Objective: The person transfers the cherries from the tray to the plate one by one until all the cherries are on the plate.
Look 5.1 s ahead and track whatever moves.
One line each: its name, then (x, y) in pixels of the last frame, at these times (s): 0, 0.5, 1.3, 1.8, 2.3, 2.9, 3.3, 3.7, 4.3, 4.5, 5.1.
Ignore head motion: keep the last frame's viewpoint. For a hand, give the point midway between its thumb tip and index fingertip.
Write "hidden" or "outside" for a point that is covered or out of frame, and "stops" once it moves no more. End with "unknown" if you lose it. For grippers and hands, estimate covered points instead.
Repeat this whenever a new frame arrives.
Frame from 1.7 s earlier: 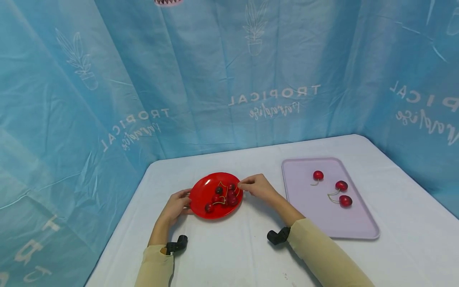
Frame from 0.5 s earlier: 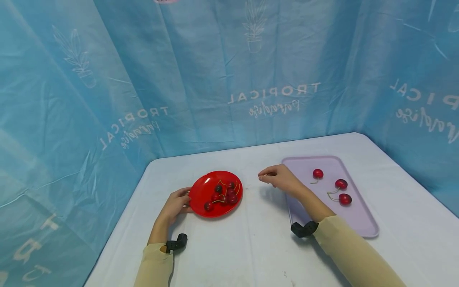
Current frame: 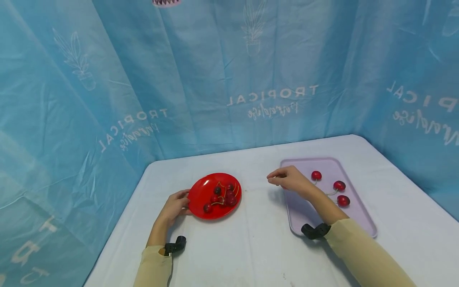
pair of red cherries: (341, 194) (341, 194) (341, 194) (341, 194) (341, 194) (341, 194) (341, 194) (341, 199) (341, 200) (341, 200) (326, 191)
right hand: (270, 179) (277, 180) (296, 182) (308, 184) (318, 184) (327, 190) (328, 196) (330, 198) (330, 197) (329, 194) (325, 179)

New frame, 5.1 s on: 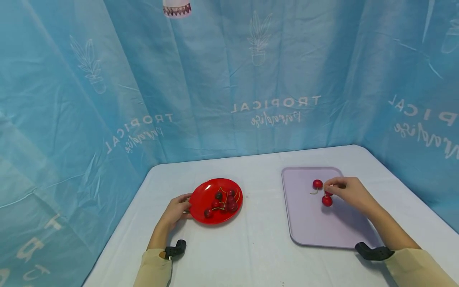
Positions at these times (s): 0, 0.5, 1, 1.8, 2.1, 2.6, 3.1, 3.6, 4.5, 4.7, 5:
pair of red cherries: (327, 198) (319, 194) (312, 191) (300, 192) (293, 193) (283, 194) (274, 194) (263, 193) (246, 194) (242, 194) (237, 193)
right hand: (326, 187) (320, 183) (313, 181) (301, 181) (294, 183) (285, 183) (274, 184) (264, 183) (245, 183) (241, 183) (236, 183)

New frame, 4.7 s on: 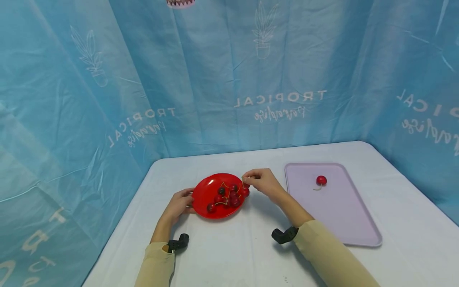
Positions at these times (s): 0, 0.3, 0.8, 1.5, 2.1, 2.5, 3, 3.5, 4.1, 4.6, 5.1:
pair of red cherries: (245, 190) (240, 189) (234, 189) (221, 190) (212, 194) (210, 195) stops
right hand: (244, 179) (239, 179) (232, 179) (220, 180) (209, 184) (207, 186) (207, 191) (209, 190) (216, 185) (224, 184) (233, 180)

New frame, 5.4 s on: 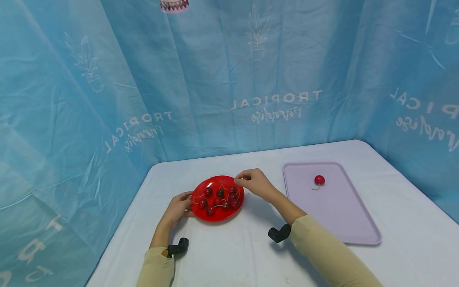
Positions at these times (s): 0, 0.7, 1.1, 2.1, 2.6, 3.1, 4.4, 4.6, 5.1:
right hand: (236, 181) (247, 182) (251, 183) (268, 180) (275, 179) (283, 180) (306, 180) (309, 180) (319, 183)

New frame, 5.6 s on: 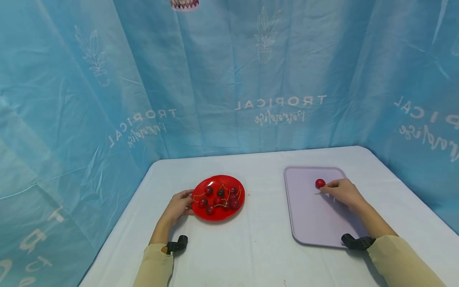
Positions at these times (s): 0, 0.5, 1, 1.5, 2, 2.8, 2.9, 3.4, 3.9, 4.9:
single red cherry: (320, 183) (320, 183) (319, 183) (313, 185) (312, 186) (311, 187) (311, 188) (306, 186) (304, 183) (291, 182)
right hand: (324, 189) (324, 191) (322, 192) (322, 192) (323, 189) (321, 187) (320, 186) (315, 184) (314, 181) (300, 179)

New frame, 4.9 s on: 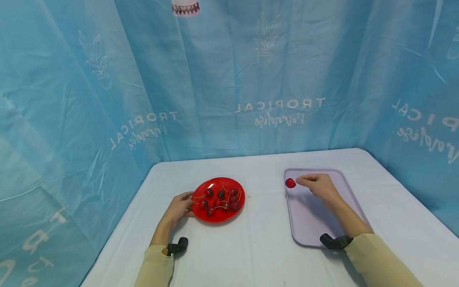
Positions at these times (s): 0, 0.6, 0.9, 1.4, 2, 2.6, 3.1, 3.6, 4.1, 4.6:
single red cherry: (290, 183) (277, 184) (270, 185) (262, 188) (250, 187) (240, 189) (232, 192) (226, 196) (225, 197) hidden
right hand: (299, 180) (285, 181) (278, 181) (270, 185) (257, 183) (247, 185) (237, 188) (233, 193) (231, 195) unknown

